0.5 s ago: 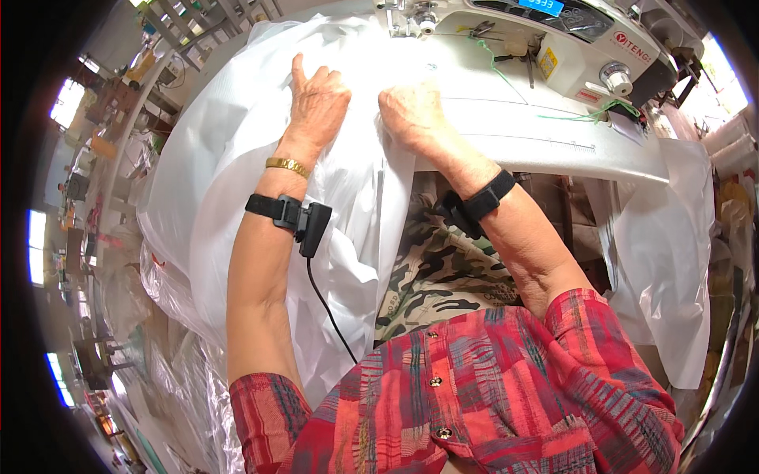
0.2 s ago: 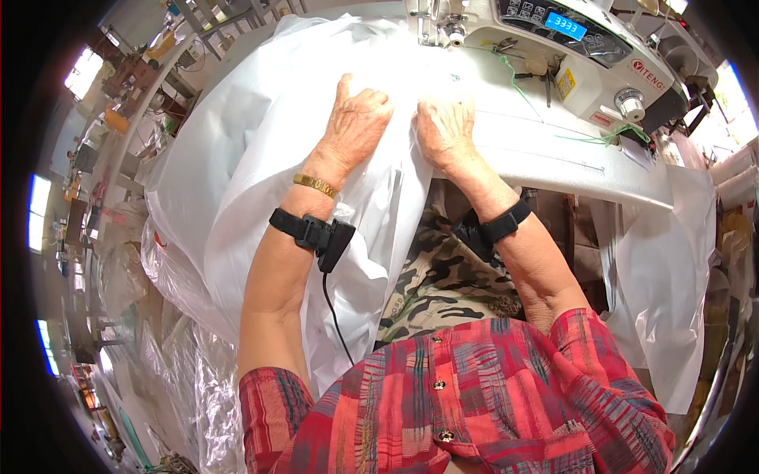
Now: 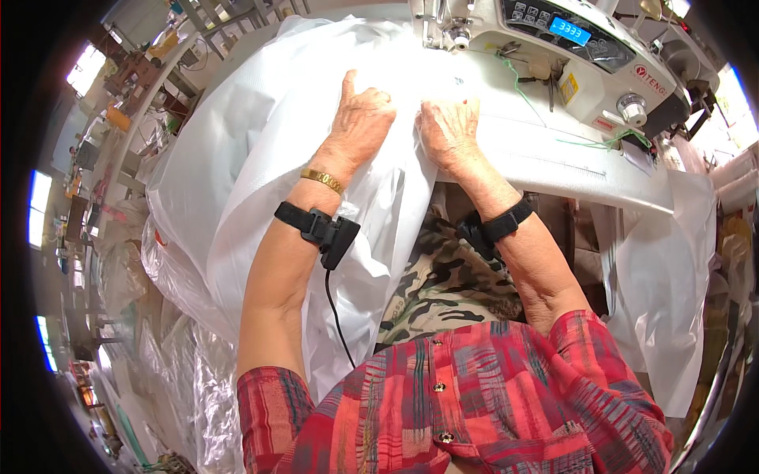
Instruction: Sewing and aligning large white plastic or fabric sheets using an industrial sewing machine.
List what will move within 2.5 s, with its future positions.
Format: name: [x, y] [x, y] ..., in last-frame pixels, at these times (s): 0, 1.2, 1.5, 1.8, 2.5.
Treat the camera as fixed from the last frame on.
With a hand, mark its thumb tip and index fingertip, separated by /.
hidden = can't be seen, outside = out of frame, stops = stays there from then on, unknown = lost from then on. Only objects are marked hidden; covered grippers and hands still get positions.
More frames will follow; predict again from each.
large white plastic sheet: [285, 178] [295, 164] [295, 164] [295, 166] [304, 157]
left hand: [386, 109]/[387, 115] [410, 113]/[404, 106] [410, 108]/[410, 97] [410, 95]/[417, 89] [418, 97]/[407, 103]

